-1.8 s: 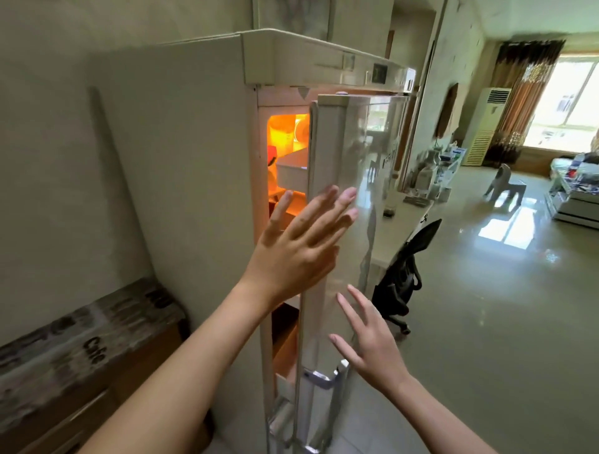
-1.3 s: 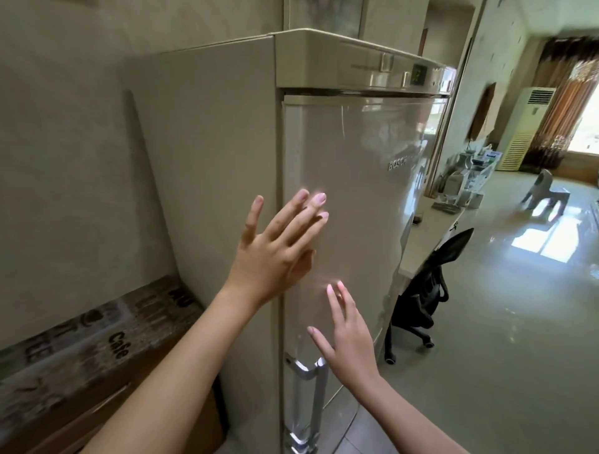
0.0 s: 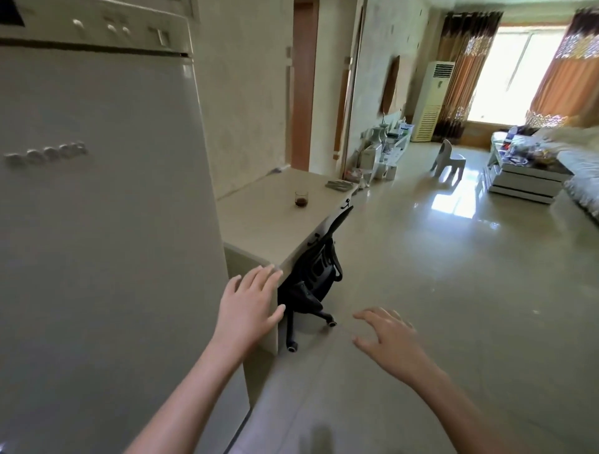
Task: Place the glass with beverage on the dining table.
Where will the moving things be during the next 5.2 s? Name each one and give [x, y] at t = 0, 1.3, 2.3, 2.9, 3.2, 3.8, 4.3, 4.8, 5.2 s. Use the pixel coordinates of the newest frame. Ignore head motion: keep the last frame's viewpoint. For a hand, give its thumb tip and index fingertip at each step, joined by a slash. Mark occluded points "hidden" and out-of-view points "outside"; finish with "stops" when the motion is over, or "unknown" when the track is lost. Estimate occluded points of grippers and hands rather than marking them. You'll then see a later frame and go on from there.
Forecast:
glass with dark red beverage: [301, 198] [301, 198] [301, 198] [300, 199] [300, 198] [310, 196] [344, 233] [427, 312] outside
left hand: [280, 317]/[275, 281] [329, 209]/[320, 202] [305, 204]/[295, 203] [304, 206]/[294, 206] [306, 207]/[296, 208] [321, 215]/[311, 216] [385, 264]/[378, 271] [482, 337]/[496, 356] outside
right hand: [351, 331]/[351, 311] [364, 196]/[358, 191] [311, 192]/[302, 184] [305, 199]/[294, 193] [304, 198]/[294, 194] [318, 197]/[302, 192] [356, 233]/[336, 230] [440, 307]/[437, 322] [572, 436]/outside

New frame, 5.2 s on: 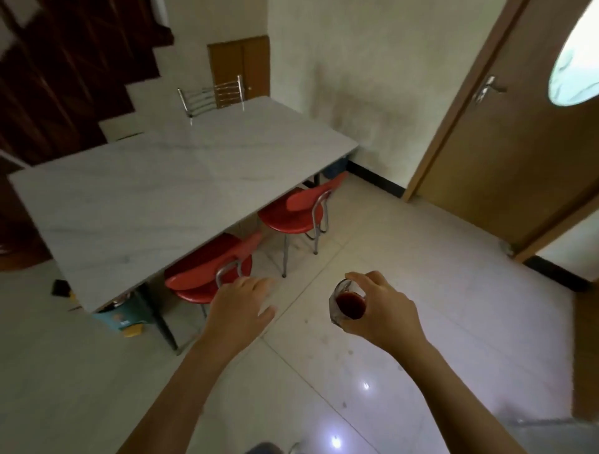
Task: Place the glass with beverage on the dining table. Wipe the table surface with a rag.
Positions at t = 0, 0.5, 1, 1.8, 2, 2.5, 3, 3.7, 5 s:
glass with dark red beverage: [347, 302] [252, 197] [214, 172] [197, 179] [198, 179] [195, 164] [195, 164] hidden hidden
left hand: [275, 308]/[270, 291] [203, 214]/[198, 201] [188, 199]/[175, 193] [201, 213]/[169, 201] [198, 213]/[169, 200] [164, 197]/[146, 193] [108, 186]/[58, 176] [58, 415]/outside unknown
right hand: [336, 322]/[346, 275] [246, 205]/[246, 179] [211, 178]/[208, 163] [197, 188]/[190, 168] [198, 191]/[192, 164] [189, 168]/[183, 151] [143, 163]/[127, 141] [67, 324]/outside unknown

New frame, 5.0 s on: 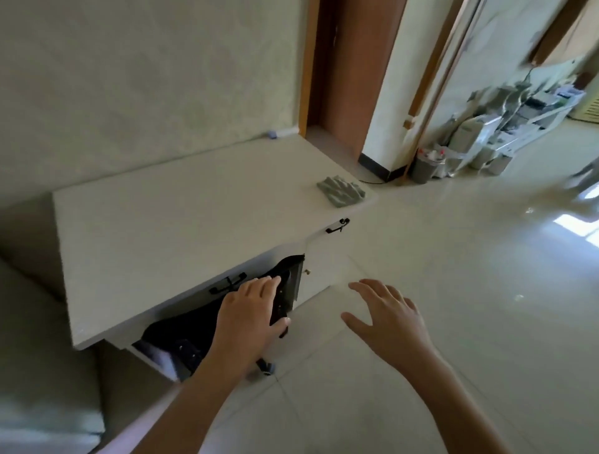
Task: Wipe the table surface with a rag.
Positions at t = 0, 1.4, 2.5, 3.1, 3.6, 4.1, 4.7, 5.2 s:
gray-green rag: [341, 191] [341, 165] [248, 178] [210, 208] [232, 203] [219, 206] [269, 195] [299, 186]
left hand: [292, 309]/[278, 265] [298, 210]/[287, 196] [207, 225]/[196, 221] [179, 226]/[174, 222] [175, 226]/[170, 224] [183, 222]/[169, 223] [207, 217]/[196, 219] [245, 197]/[233, 202]
right hand: [341, 310]/[349, 278] [326, 201]/[325, 197] [236, 205]/[232, 204] [196, 233]/[196, 223] [226, 217]/[224, 210] [203, 228]/[206, 214] [256, 215]/[255, 205] [287, 212]/[287, 203]

